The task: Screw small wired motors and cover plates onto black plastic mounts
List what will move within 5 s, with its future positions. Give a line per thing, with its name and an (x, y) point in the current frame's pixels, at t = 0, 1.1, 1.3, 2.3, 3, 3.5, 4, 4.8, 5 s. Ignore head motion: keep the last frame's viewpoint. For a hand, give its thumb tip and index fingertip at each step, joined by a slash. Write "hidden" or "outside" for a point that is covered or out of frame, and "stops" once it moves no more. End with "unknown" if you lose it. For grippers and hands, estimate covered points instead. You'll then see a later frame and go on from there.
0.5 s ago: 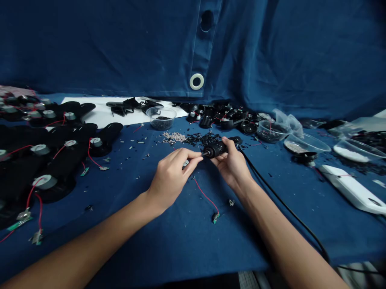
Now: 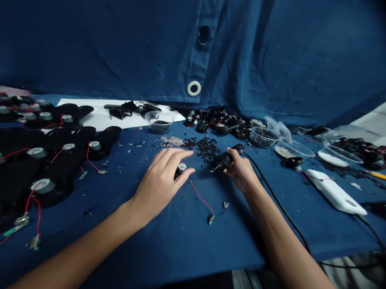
black corded electric screwdriver: (228, 158) (218, 161) (218, 161) (217, 160) (214, 161) (216, 161) (225, 166) stops
left hand: (192, 170)/(194, 156) (195, 178)/(198, 177) (194, 178)/(197, 178) (191, 176)/(193, 178) (189, 175)/(190, 177) (195, 180)/(196, 169) (190, 186)/(190, 179) (183, 184)/(182, 183) (180, 180)/(180, 182)
right hand: (226, 149)/(228, 155) (218, 151)/(218, 159) (217, 152)/(218, 159) (217, 151)/(216, 159) (214, 152)/(212, 160) (218, 152)/(215, 160) (220, 157)/(235, 156) (187, 190)/(179, 172) (194, 182)/(184, 176)

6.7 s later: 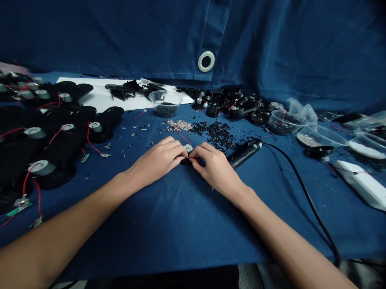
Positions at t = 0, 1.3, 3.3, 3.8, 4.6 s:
black corded electric screwdriver: (242, 154) (238, 156) hidden (259, 123) (258, 120)
small wired motor on round black mount: (188, 153) (189, 155) (198, 168) stops
left hand: (183, 159)/(186, 159) (187, 162)/(186, 160) (192, 172)/(195, 175) stops
right hand: (193, 159)/(190, 160) (231, 148)/(261, 142) unknown

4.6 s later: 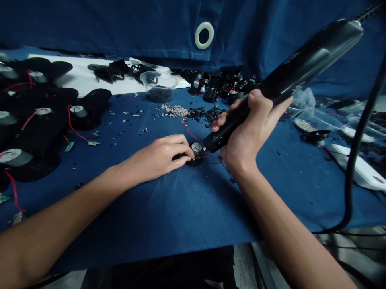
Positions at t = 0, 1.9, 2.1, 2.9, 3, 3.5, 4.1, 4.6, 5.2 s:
black corded electric screwdriver: (268, 92) (253, 85) (237, 79) hidden hidden hidden (242, 71) (300, 89) (262, 148)
small wired motor on round black mount: (195, 153) (196, 154) (196, 157) (196, 156) (196, 157) (196, 156) (195, 157) (194, 153) (189, 149)
left hand: (189, 158)/(194, 160) (189, 157)/(193, 159) (190, 157)/(192, 158) (190, 157)/(191, 159) (190, 157)/(191, 159) (191, 158)/(192, 158) (190, 158)/(193, 157) (187, 156)/(189, 160) (182, 154)/(184, 151)
right hand: (254, 95)/(267, 93) (222, 108)/(304, 65) (202, 98)/(243, 63) (225, 74)/(216, 89) (224, 75)/(213, 87) (221, 81)/(216, 87) (224, 79)/(212, 89) (321, 63)/(294, 84) (252, 134)/(257, 146)

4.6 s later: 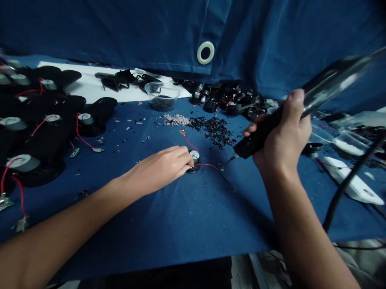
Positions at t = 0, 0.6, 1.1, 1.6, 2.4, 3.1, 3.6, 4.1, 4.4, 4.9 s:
black corded electric screwdriver: (289, 112) (259, 158) (254, 162) (256, 167) (260, 159) stops
small wired motor on round black mount: (194, 161) (189, 156) (186, 156) (186, 161) (183, 160) (189, 162) stops
black oblong plastic cover plate: hidden hidden hidden (116, 76) (126, 85) (145, 163) (170, 165) (171, 163) (172, 164) (177, 166)
left hand: (188, 165)/(190, 168) (184, 163)/(185, 160) (188, 163)/(186, 159) (128, 79)/(115, 74) (130, 90)/(125, 82) (155, 173)/(154, 162) (174, 180)/(177, 167) (174, 177)/(180, 166) (175, 176)/(181, 166) (183, 165)/(186, 161)
right hand: (307, 91)/(286, 105) (250, 145)/(255, 156) (249, 147)/(257, 157) (254, 145)/(259, 154) (183, 143)/(181, 138) (190, 162)/(199, 158) (191, 164)/(189, 156) (191, 164)/(189, 156) (191, 163)/(189, 156) (180, 180)/(184, 159)

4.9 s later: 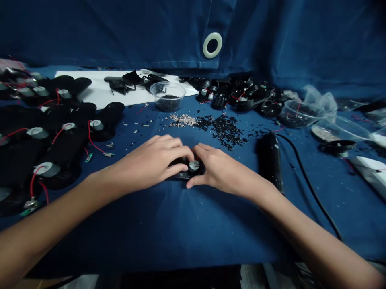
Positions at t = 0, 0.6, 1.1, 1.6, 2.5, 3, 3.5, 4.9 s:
black corded electric screwdriver: (273, 163) (272, 168) (273, 161) (265, 155) (243, 139) (241, 140) (243, 138) (237, 138)
small wired motor on round black mount: (194, 167) (176, 171) (179, 173) stops
black oblong plastic cover plate: (183, 171) (197, 176) (198, 172) (201, 173) stops
left hand: (188, 172)/(191, 166) (191, 171)/(169, 170) (191, 192)/(184, 161) (192, 191)/(192, 160) (171, 107)/(169, 103) (173, 98)/(172, 98) (171, 96)/(167, 96) (178, 91)/(184, 91)
right hand: (185, 187)/(190, 164) (256, 148)/(268, 142) (266, 156)/(274, 156) unknown

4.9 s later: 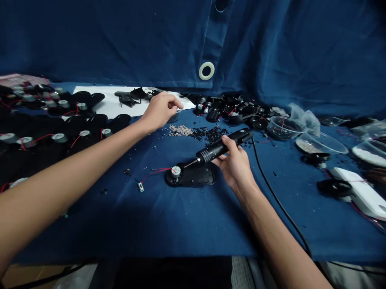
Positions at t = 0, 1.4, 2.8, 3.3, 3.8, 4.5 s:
black corded electric screwdriver: (221, 147) (218, 148) (241, 128) (216, 107) (220, 109) (221, 108)
small wired motor on round black mount: (176, 173) hidden (186, 168) stops
black oblong plastic cover plate: (192, 175) (192, 175) (200, 170) stops
left hand: (175, 108)/(181, 108) (189, 160)/(187, 157) (192, 181)/(197, 161) (191, 180)/(192, 163) stops
right hand: (225, 136)/(226, 143) (223, 137)/(218, 144) (252, 121)/(233, 124) (191, 122)/(200, 118) (208, 117)/(203, 120) (210, 116)/(202, 120)

